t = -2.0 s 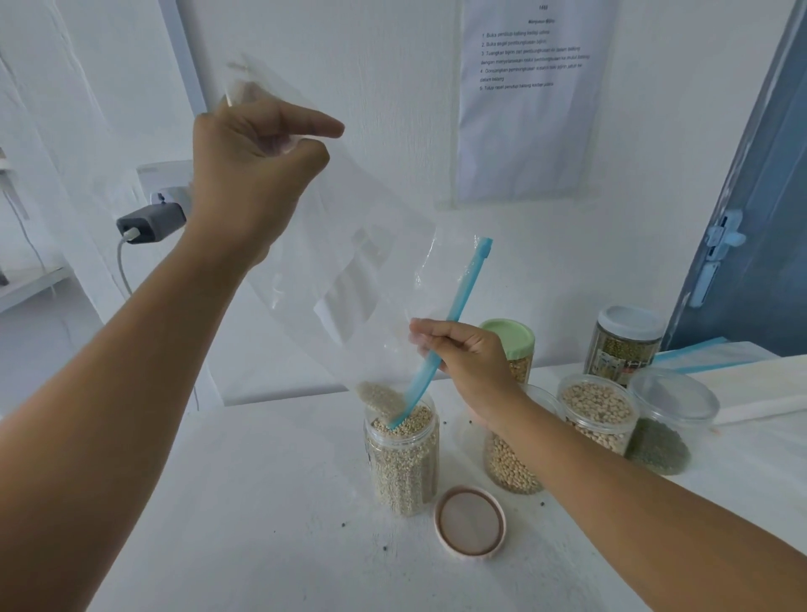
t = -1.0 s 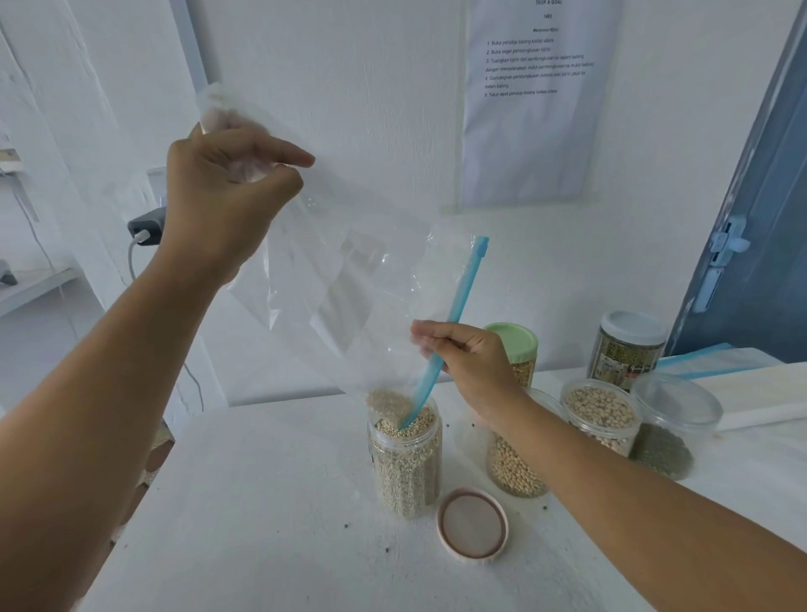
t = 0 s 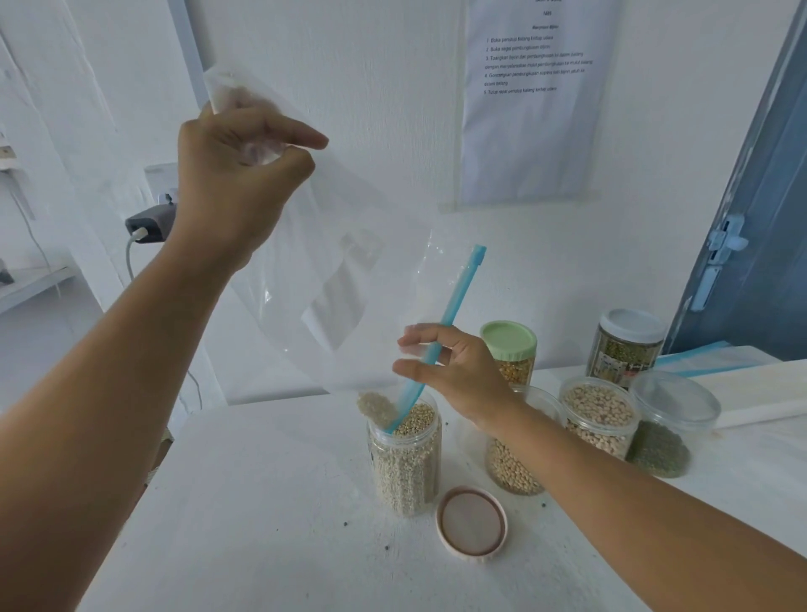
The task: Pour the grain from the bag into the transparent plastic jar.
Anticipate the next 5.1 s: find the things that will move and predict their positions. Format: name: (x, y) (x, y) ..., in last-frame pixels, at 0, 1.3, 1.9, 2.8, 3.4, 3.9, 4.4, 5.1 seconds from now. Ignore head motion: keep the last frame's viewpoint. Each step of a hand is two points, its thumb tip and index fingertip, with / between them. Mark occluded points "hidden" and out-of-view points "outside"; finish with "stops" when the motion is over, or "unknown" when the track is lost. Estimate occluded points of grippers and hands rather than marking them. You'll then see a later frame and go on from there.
clear zip bag with blue seal: (343, 261) (359, 256) (358, 255) (363, 272) (358, 280) (365, 253) stops
left hand: (300, 155)/(322, 125) (315, 148)/(337, 120) (325, 143)/(353, 117) (332, 183)/(357, 163) (361, 219)/(363, 191) (339, 159)/(360, 147) (328, 156)/(365, 145) (329, 143)/(346, 136)
right hand: (398, 364)/(400, 346) (400, 361)/(393, 358) (387, 380)/(388, 367) (394, 380)/(383, 375) (394, 382)/(384, 376) (396, 379)/(389, 355) (408, 371)/(394, 370) (386, 383)/(391, 368)

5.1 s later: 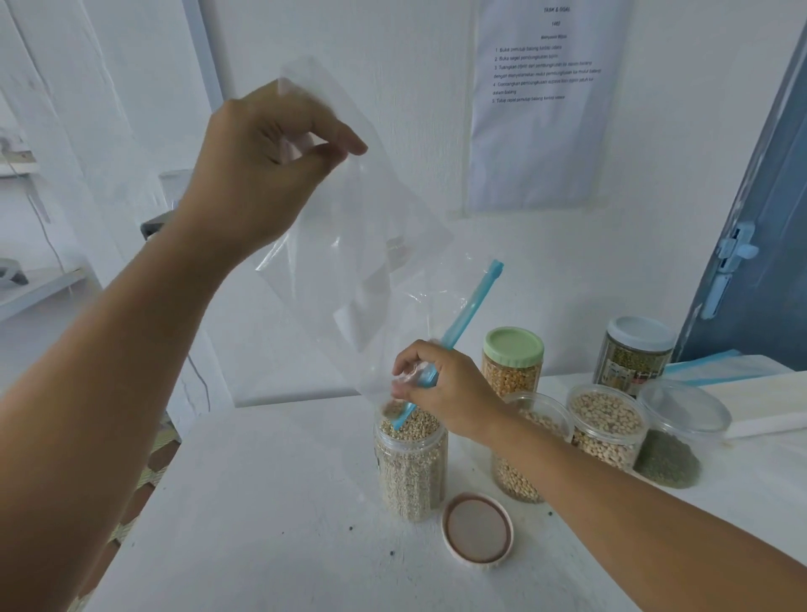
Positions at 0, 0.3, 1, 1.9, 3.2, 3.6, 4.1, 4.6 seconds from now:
clear zip bag with blue seal: (372, 256) (377, 254) (391, 247) (400, 258) (399, 253) (413, 249) stops
left hand: (341, 152)/(358, 145) (350, 150)/(365, 146) (354, 132)/(373, 137) (361, 159)/(386, 168) (357, 152)/(382, 159) (363, 146)/(392, 156) (370, 139)/(403, 149) (372, 147)/(402, 157)
right hand: (393, 388)/(398, 373) (392, 386)/(403, 372) (394, 388)/(393, 368) (398, 386)/(415, 376) (399, 380)/(396, 355) (403, 376)/(406, 340) (395, 386)/(408, 336) (401, 386)/(400, 351)

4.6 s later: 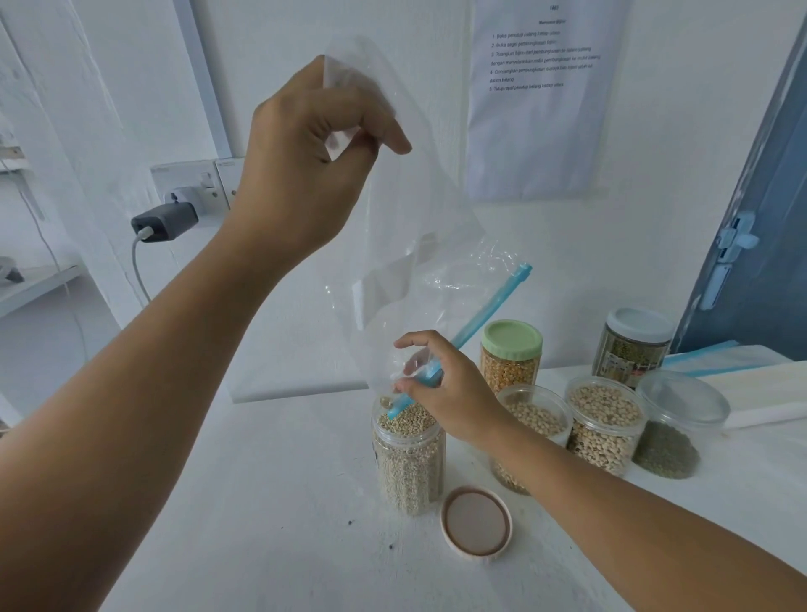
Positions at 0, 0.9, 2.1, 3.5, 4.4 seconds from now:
clear zip bag with blue seal: (407, 242) (393, 258) (397, 244) (392, 238) (389, 229)
left hand: (365, 136)/(396, 146) (341, 184)/(385, 192) (343, 167)/(378, 172) (332, 145)/(364, 154) (327, 137)/(362, 143)
right hand: (399, 380)/(398, 345) (385, 398)/(388, 369) (389, 376)/(390, 355) (397, 378)/(396, 346) (391, 372)/(380, 336)

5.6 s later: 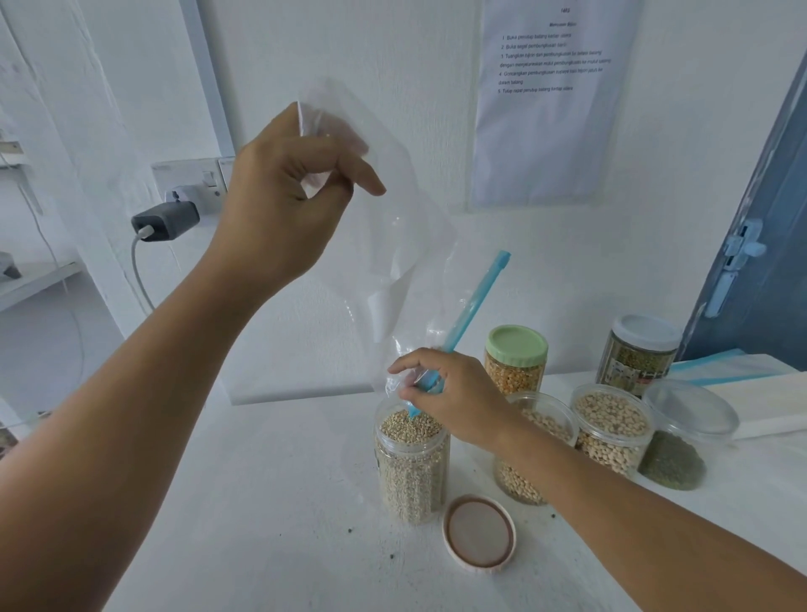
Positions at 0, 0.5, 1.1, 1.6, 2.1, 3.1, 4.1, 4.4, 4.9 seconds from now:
clear zip bag with blue seal: (395, 252) (377, 278) (369, 256) (389, 261) (380, 276) (396, 238) (398, 227) (402, 226) (408, 220)
left hand: (338, 178)/(372, 181) (322, 210)/(332, 165) (303, 164)/(318, 128) (318, 217)/(308, 127) (307, 211)/(263, 173) (306, 125)/(253, 79) (290, 106)/(236, 63) (294, 101)/(238, 56) (308, 88)/(250, 49)
right hand: (402, 388)/(391, 372) (403, 409)/(390, 386) (415, 391)/(395, 375) (411, 390)/(393, 375) (401, 401)/(390, 372) (417, 385)/(396, 361) (407, 379)/(394, 357) (403, 382)/(391, 357) (410, 371)/(398, 350)

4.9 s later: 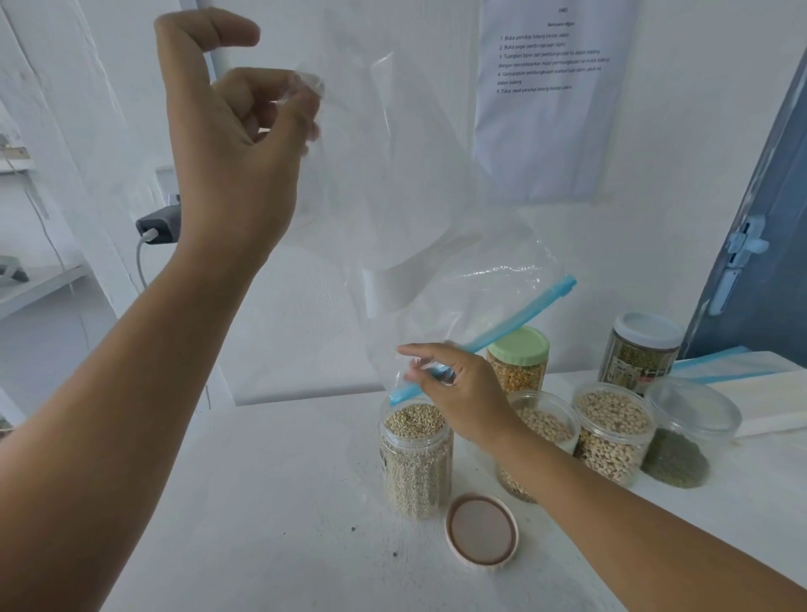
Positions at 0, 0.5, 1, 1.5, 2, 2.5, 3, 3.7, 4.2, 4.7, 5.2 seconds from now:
clear zip bag with blue seal: (407, 221) (413, 242) (413, 246) (405, 254) (394, 242) (399, 262) (396, 262) (398, 264) (399, 265) (404, 251) (411, 245)
left hand: (307, 92)/(249, 55) (324, 131)/(273, 92) (310, 171)/(345, 176) (316, 173)/(362, 163) (289, 148)/(335, 136) (346, 186)/(355, 166) (302, 185)/(360, 186) (305, 199)/(357, 187) (311, 195)/(355, 180) (296, 167)/(341, 147) (309, 164)/(354, 143)
right hand: (411, 370)/(399, 349) (417, 381)/(404, 364) (418, 378)/(406, 368) (418, 384)/(397, 379) (410, 390)/(394, 366) (417, 395)/(404, 378) (424, 392)/(411, 379) (422, 388)/(404, 377) (414, 389)/(410, 379) (420, 382)/(411, 372) (427, 380)/(410, 371)

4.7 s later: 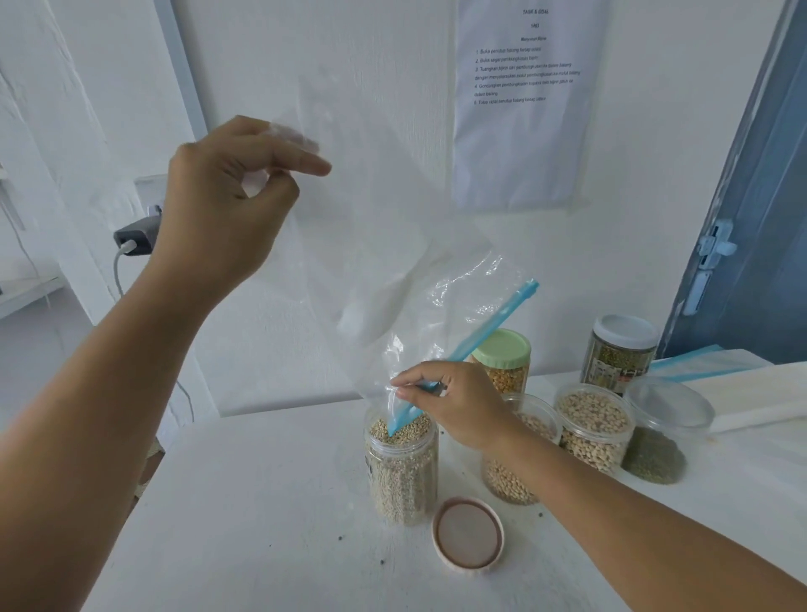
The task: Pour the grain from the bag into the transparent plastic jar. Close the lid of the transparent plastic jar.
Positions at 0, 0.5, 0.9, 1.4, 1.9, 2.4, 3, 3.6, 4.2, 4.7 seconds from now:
clear zip bag with blue seal: (385, 259) (391, 253) (391, 262) (384, 232) (389, 256) (378, 254) (312, 311) (486, 390) outside outside
left hand: (274, 179)/(318, 159) (287, 175)/(331, 155) (301, 195)/(343, 176) (264, 146)/(307, 125) (279, 173)/(323, 153) (263, 175)/(303, 153) (185, 305)/(203, 281) (375, 419)/(405, 406) outside (789, 339)/outside
right hand: (404, 388)/(395, 378) (412, 385)/(394, 377) (406, 392)/(399, 385) (411, 373)/(398, 364) (411, 393)/(400, 382) (416, 387)/(397, 375) (440, 330)/(417, 327) (627, 338)/(596, 337) outside outside

